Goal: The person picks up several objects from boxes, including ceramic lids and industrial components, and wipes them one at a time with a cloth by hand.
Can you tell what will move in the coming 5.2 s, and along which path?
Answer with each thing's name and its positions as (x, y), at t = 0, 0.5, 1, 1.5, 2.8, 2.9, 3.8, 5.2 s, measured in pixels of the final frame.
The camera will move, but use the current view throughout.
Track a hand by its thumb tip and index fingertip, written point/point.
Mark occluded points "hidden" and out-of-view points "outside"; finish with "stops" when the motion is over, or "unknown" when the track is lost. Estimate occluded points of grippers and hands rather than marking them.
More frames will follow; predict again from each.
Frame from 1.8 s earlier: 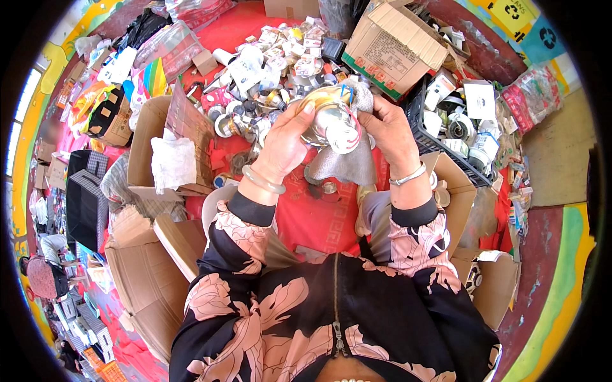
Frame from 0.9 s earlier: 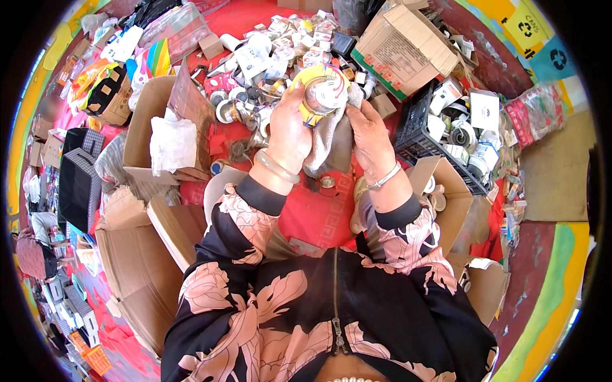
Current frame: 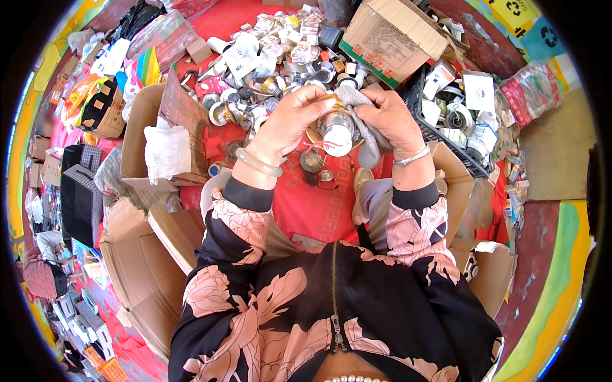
gold-rimmed round downlight: (335, 124) (317, 100) (324, 101) (329, 126) (286, 122) (288, 125) (287, 97) (312, 97)
grey wiping cloth: (364, 124) (371, 104) (352, 131) (360, 130) (317, 91) (320, 98) (339, 110) (360, 124)
left hand: (330, 102)/(336, 100) (290, 77)/(299, 78) (295, 82)/(304, 76) (322, 96)/(330, 103) (271, 75)/(286, 76) (288, 81)/(302, 78) (257, 75)/(267, 72) (282, 81)/(296, 83)
right hand: (358, 110)/(350, 106) (389, 82)/(383, 79) (352, 95)/(346, 88) (350, 105)/(341, 96) (320, 137)/(318, 92) (322, 146)/(316, 96) (342, 121)/(349, 90) (390, 81)/(370, 80)

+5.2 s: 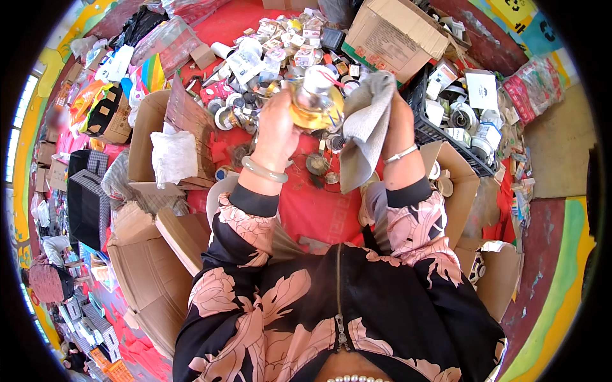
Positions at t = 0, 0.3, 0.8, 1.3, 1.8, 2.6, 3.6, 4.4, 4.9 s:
gold-rimmed round downlight: (317, 100) (290, 86) (314, 92) (318, 86) (319, 99) (343, 149) (305, 79) (307, 88) (375, 85)
grey wiping cloth: (365, 126) (362, 116) (344, 104) (362, 104) (356, 126) (369, 130) (329, 103) (323, 144) (332, 161)
left hand: (287, 85)/(301, 86) (265, 88)/(282, 85) (321, 104)/(325, 89) (297, 89)/(314, 85) (290, 87)/(306, 87) (335, 123)/(338, 127) (284, 87)/(300, 78) (288, 95)/(303, 96) (345, 110)/(344, 101)
right hand: (393, 83)/(374, 82) (397, 86)/(380, 85) (333, 96)/(347, 82) (383, 81)/(374, 79) (355, 94)/(347, 90) (354, 122)/(347, 108) (333, 109)/(339, 91) (352, 119)/(358, 91) (391, 101)/(397, 83)

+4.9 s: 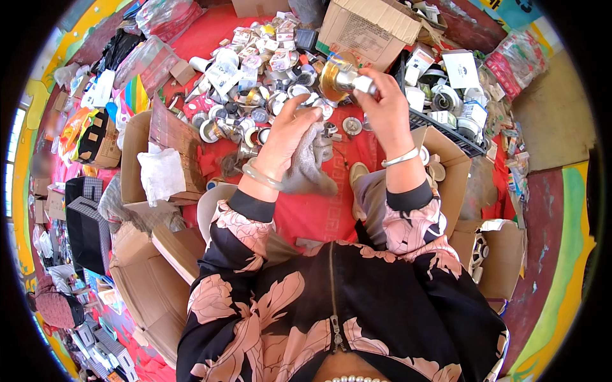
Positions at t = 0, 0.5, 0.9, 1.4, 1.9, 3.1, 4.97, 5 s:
gold-rimmed round downlight: (342, 78) (336, 99) (344, 105) (474, 177) (447, 203) (418, 184) (438, 171) (438, 171)
grey wiping cloth: (309, 160) (312, 156) (312, 157) (310, 163) (305, 166) (313, 167) (319, 173) (319, 174)
left hand: (314, 108)/(315, 100) (309, 105)/(317, 100) (320, 115)/(322, 117) (308, 110)/(316, 116) (305, 120)/(310, 128) (314, 124)/(317, 135) (319, 139)/(321, 146) (318, 140)/(320, 147)
right hand: (361, 92)/(364, 74) (364, 96)/(342, 76) (364, 105)/(361, 105) (482, 188)/(481, 183) (453, 210)/(457, 208) (416, 193)/(416, 189) (437, 179)/(443, 178) (436, 178)/(443, 178)

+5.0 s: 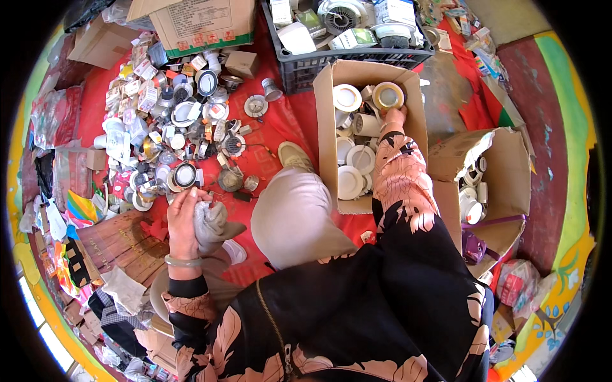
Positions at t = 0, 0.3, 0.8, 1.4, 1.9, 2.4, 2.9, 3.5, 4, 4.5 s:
grey wiping cloth: (214, 224) (217, 225) (216, 219) (234, 227) (218, 213) (210, 217) (183, 244) (184, 170) (116, 186) (156, 203)
white finned lamp housing: hidden hidden hidden (174, 198) (174, 198) (174, 198) (174, 198) (122, 204) (109, 210) (127, 216)
left hand: (191, 191)/(201, 193) (196, 189)/(205, 191) (199, 183)/(209, 187) (211, 190)/(221, 193) (184, 195)/(199, 183) (204, 193)/(194, 206) (202, 195)/(187, 204) (117, 223)/(114, 196) (97, 228)/(99, 196) (146, 228)/(115, 192)
right hand: (389, 107)/(399, 101) (393, 117)/(397, 112) (382, 109)/(388, 89) (334, 89)/(325, 70) (205, 193)/(170, 182) (166, 171)/(171, 166) (159, 211)/(164, 201) (149, 119)/(145, 119) (88, 149)/(88, 138) (116, 177)/(122, 166)

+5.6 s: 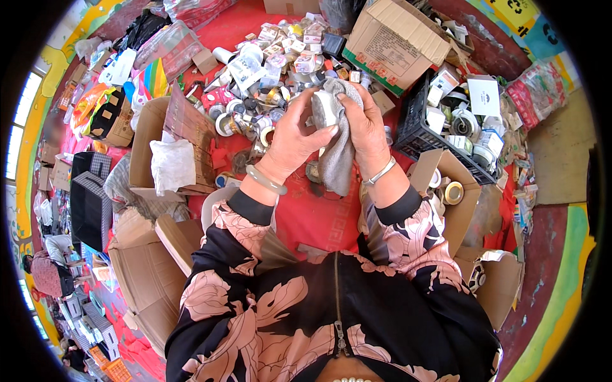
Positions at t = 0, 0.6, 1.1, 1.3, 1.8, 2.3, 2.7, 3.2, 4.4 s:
grey wiping cloth: (338, 143) (338, 137) (356, 144) (352, 154) (333, 146) (351, 157) (336, 143) (337, 163) (376, 116)
white finned lamp housing: (325, 111) (318, 111) (350, 99) (337, 108) (322, 106) (336, 130) (319, 125) (321, 127) (306, 105)
left hand: (335, 130)/(322, 91) (321, 124)/(303, 84) (323, 112)/(298, 79) (349, 129)/(334, 91) (333, 121)/(321, 94) (338, 146)/(330, 115) (331, 135)/(327, 115) (326, 143)/(321, 116) (312, 125)/(308, 92)
right hand: (343, 95)/(337, 84) (331, 100)/(332, 84) (368, 92)/(353, 83) (356, 98)/(339, 95) (341, 103)/(332, 81) (343, 103)/(332, 96) (337, 115)/(326, 86) (335, 115)/(331, 97) (406, 84)/(396, 80)

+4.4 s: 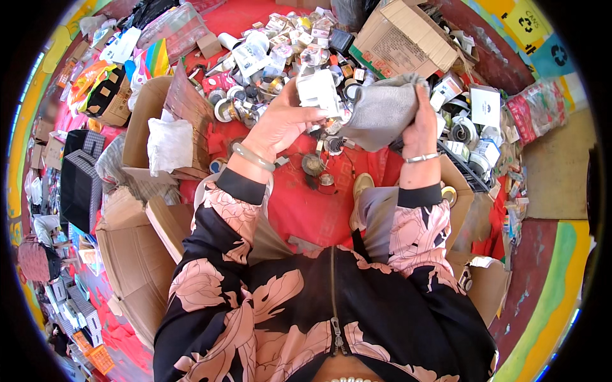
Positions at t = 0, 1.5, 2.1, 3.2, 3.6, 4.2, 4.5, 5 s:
grey wiping cloth: (382, 113) (329, 104) (327, 109) (335, 146) (359, 167) (362, 166) (353, 168) (371, 107)
white finned lamp housing: (318, 94) (312, 98) (315, 102) (335, 102) (348, 119) (354, 116) (353, 111) (334, 109)
left hand: (323, 113)/(320, 81) (309, 89)/(329, 90) (301, 85)/(325, 85) (342, 113)/(330, 93) (356, 142)/(348, 97) (363, 148)/(343, 74) (356, 135)/(338, 79) (344, 134)/(321, 85)
right hand: (416, 85)/(406, 80) (327, 99)/(331, 86) (325, 105)/(332, 74) (352, 91)/(343, 78) (365, 94)/(347, 95) (377, 96)/(358, 86) (374, 95)/(360, 91) (401, 86)/(382, 79)

